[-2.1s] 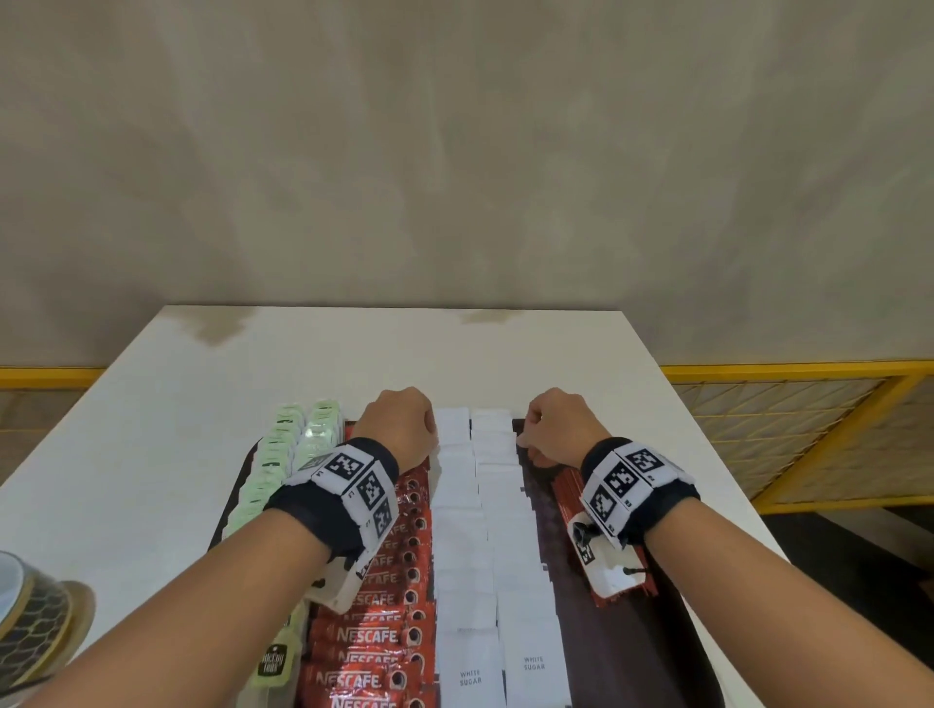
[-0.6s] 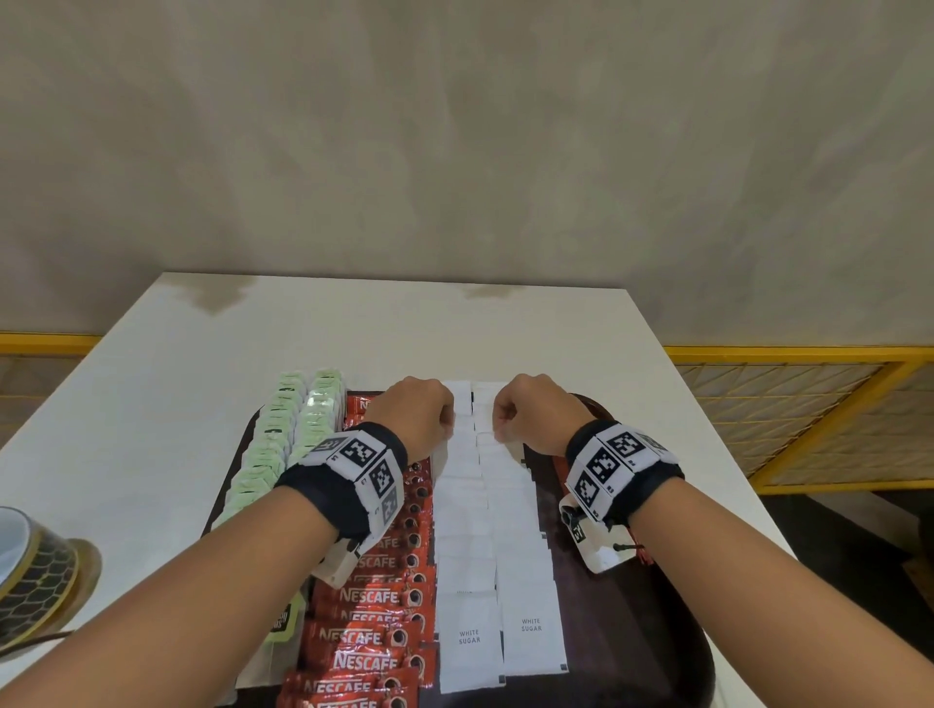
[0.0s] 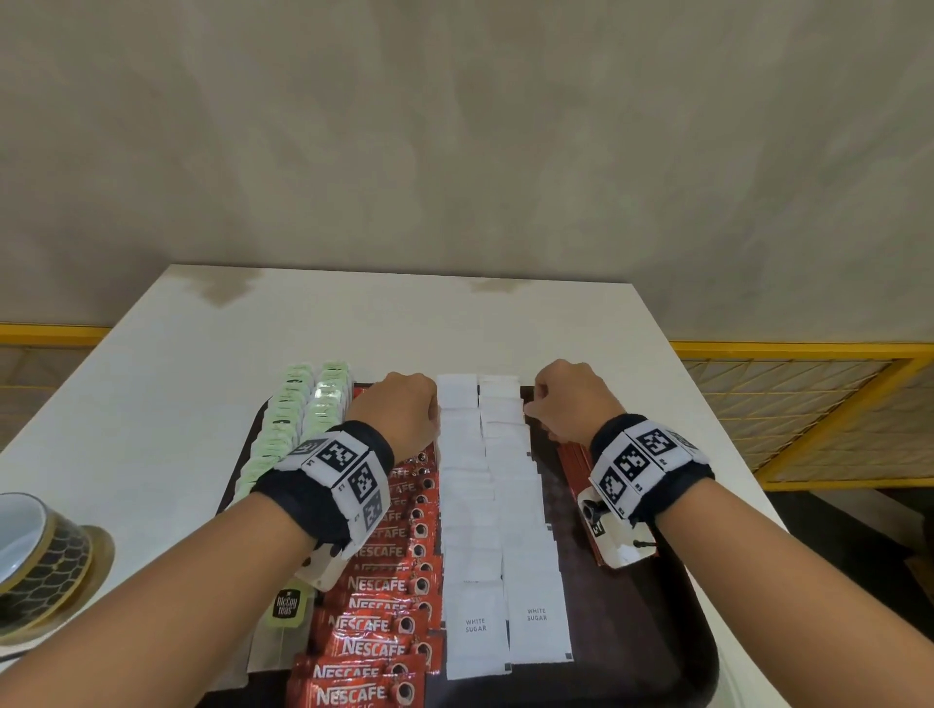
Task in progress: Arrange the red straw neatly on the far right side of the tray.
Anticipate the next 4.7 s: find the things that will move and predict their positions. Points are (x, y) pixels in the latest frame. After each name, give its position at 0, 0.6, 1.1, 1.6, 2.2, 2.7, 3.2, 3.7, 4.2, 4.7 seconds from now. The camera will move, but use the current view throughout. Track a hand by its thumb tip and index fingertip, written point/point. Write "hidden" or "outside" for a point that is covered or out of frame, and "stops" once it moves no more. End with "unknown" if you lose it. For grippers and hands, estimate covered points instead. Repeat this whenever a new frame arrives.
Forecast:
left hand: (432, 414)/(431, 417) (450, 422)/(451, 423) (451, 424)/(455, 437) (449, 429)/(448, 438) (488, 513)/(496, 499) (480, 569)/(492, 509) (437, 534)/(456, 500) outside/(323, 697) outside outside
right hand: (535, 406)/(541, 412) (506, 427)/(499, 433) (516, 427)/(508, 436) (536, 443)/(534, 448) (551, 512)/(559, 514) (552, 540)/(551, 522) (543, 550)/(552, 531) outside outside/(369, 697) outside/(391, 677)

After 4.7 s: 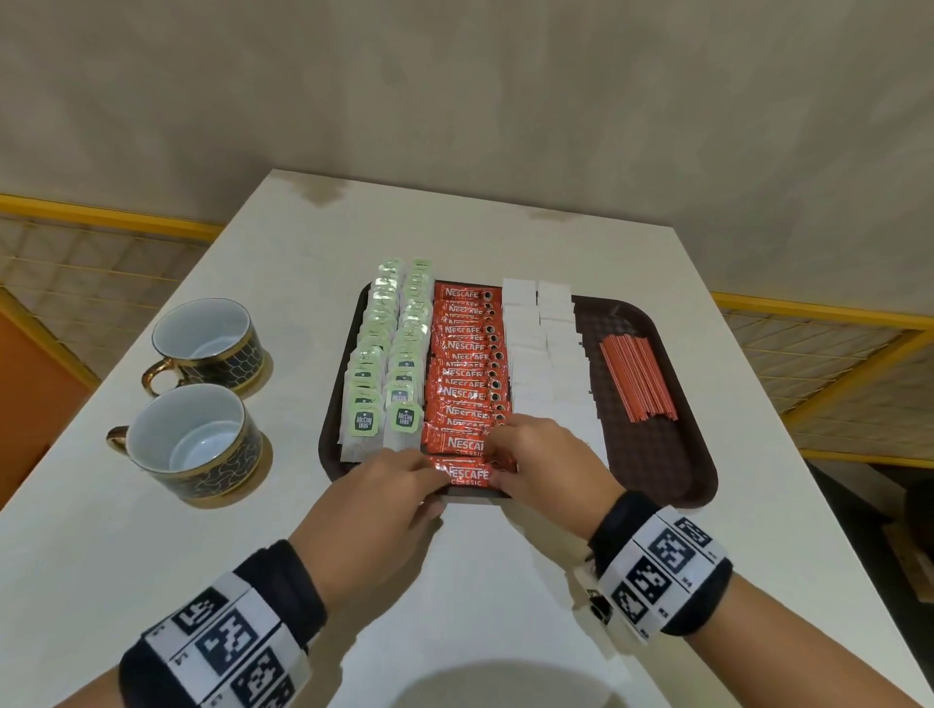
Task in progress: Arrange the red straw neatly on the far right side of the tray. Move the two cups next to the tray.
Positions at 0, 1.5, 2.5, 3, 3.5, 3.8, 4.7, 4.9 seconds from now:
brown plastic tray with sachets: (514, 385) (514, 385) (516, 391) (525, 336) (536, 267) (536, 269) (552, 275) (552, 275)
left hand: (450, 494)/(461, 477) (475, 490)/(464, 480) (418, 485)/(430, 458) (409, 392)/(420, 386) (452, 310)/(459, 298) (457, 310)/(460, 302) (40, 355)/(71, 350) (57, 406)/(70, 376)
right hand: (484, 468)/(480, 450) (478, 433)/(469, 431) (624, 522)/(611, 492) (619, 425)/(605, 428) (624, 328)/(612, 330) (623, 331)/(620, 335) (301, 520)/(294, 510) (81, 629)/(98, 537)

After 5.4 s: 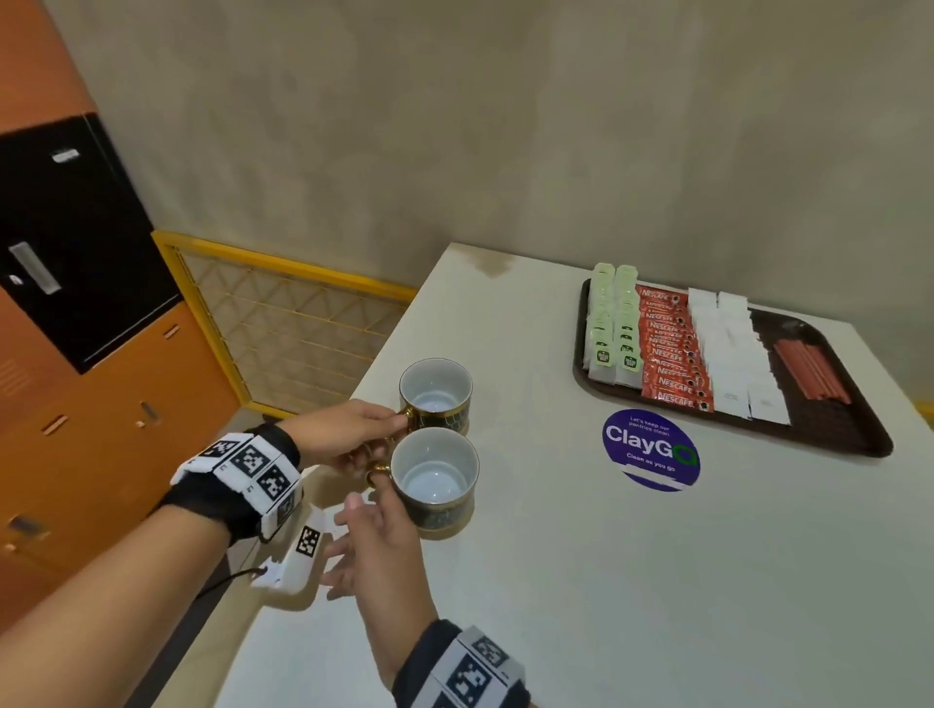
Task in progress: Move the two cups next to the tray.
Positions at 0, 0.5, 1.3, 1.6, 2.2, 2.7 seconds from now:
black and gold patterned cup: (435, 394) (431, 390) (490, 276) (500, 263) stops
black and gold patterned cup: (435, 476) (481, 434) (552, 290) (565, 273) stops
left hand: (408, 419)/(396, 444) (401, 405)/(400, 430) (486, 285)/(489, 305) (502, 272)/(506, 291) stops
right hand: (345, 495)/(367, 466) (427, 452)/(415, 458) (549, 309)/(535, 305) (556, 288)/(547, 290) stops

